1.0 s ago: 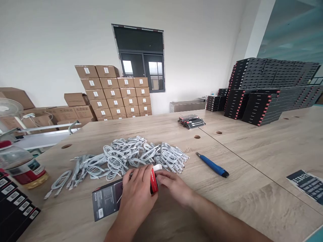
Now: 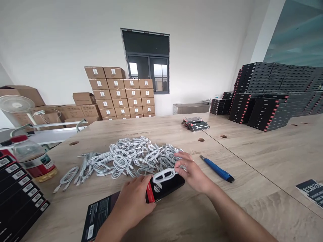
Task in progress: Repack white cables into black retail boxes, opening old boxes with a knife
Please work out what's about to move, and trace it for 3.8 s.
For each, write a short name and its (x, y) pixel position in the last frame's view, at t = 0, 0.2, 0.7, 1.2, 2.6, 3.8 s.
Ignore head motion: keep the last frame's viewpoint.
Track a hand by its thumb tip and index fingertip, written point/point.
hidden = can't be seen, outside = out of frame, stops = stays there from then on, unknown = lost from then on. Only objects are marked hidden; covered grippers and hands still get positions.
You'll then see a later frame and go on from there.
black and red retail box: (112, 207) (116, 211) (120, 202) (148, 185) (163, 196) (164, 202)
coiled white cable: (165, 176) (170, 159) hidden hidden hidden hidden
left hand: (149, 201)/(155, 177) (150, 208)/(159, 182) (154, 198)/(159, 171) (161, 185)/(153, 159) (149, 181)/(151, 180) (148, 185)/(159, 187)
right hand: (176, 169)/(175, 171) (179, 156)/(179, 159) (176, 162)/(174, 158) (171, 165)/(165, 163) (172, 180)/(171, 175) (176, 183)/(168, 181)

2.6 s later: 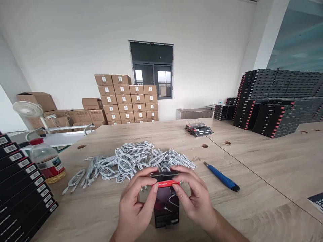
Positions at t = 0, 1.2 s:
left hand: (153, 185)/(155, 184) (153, 189)/(163, 192)

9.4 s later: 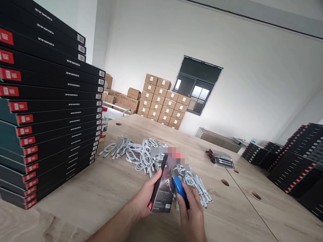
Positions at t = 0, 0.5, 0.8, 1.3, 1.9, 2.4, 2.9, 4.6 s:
blue utility knife: (180, 190) (184, 190) (192, 185) (187, 194) (159, 237) (151, 239) (152, 236) (170, 237)
black and red retail box: (165, 184) (168, 198) (175, 214) (162, 176) (146, 164) (147, 165) (148, 166) (158, 165)
clear plastic wrap: (165, 184) (168, 198) (174, 217) (162, 176) (146, 164) (147, 165) (148, 166) (158, 165)
left hand: (162, 167)/(173, 176) (168, 174)/(177, 192) (176, 185)/(183, 206) (159, 165)/(170, 167) (141, 156)/(150, 156) (143, 158)/(151, 157) (144, 158)/(151, 158) (155, 158)/(162, 157)
right hand: (181, 196)/(179, 183) (186, 198)/(186, 186) (190, 194)/(192, 180) (187, 199)/(187, 186) (160, 228)/(160, 219) (150, 226)/(150, 228) (151, 221)/(153, 230) outside

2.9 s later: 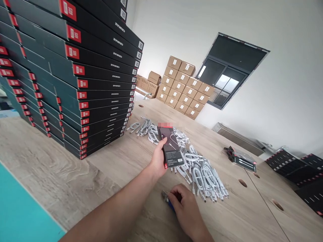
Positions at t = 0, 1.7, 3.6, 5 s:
blue utility knife: (170, 204) (188, 209) (225, 178) (279, 241)
black and red retail box: (170, 146) (181, 147) hidden (199, 160)
clear plastic wrap: (170, 146) (181, 147) hidden (198, 164)
left hand: (167, 138)/(174, 140) (179, 140)/(185, 140) unknown
right hand: (170, 192)/(171, 199) outside (223, 172)/(218, 176) (201, 173)/(204, 183)

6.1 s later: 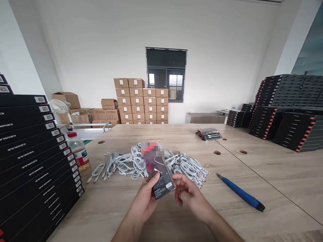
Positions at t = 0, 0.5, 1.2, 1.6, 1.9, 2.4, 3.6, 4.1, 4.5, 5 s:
black and red retail box: (158, 172) (163, 175) (164, 179) (163, 179) (161, 175) (161, 179) hidden (186, 202) (161, 211) (150, 194)
clear plastic wrap: (159, 174) (164, 177) (166, 180) (168, 179) (167, 178) (165, 180) hidden outside outside hidden
left hand: (162, 172)/(164, 173) (165, 174)/(167, 174) (166, 179)/(172, 173) (165, 180)/(169, 174) (165, 175)/(165, 168) (163, 181)/(167, 175) unknown
right hand: (174, 189)/(171, 180) (177, 181)/(178, 188) (174, 179)/(170, 191) (182, 178)/(182, 184) (180, 177)/(180, 181) (175, 185)/(179, 195) unknown

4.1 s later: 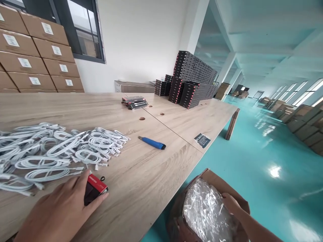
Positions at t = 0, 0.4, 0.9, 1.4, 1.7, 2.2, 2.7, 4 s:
black and red retail box: (90, 193) outside outside outside outside outside outside outside
left hand: (101, 188)/(84, 170) (82, 200)/(81, 179) (49, 209)/(46, 177) (41, 216)/(59, 180) (36, 213)/(61, 182) (32, 216)/(48, 180) (17, 208)/(31, 179) (35, 229)/(47, 185)

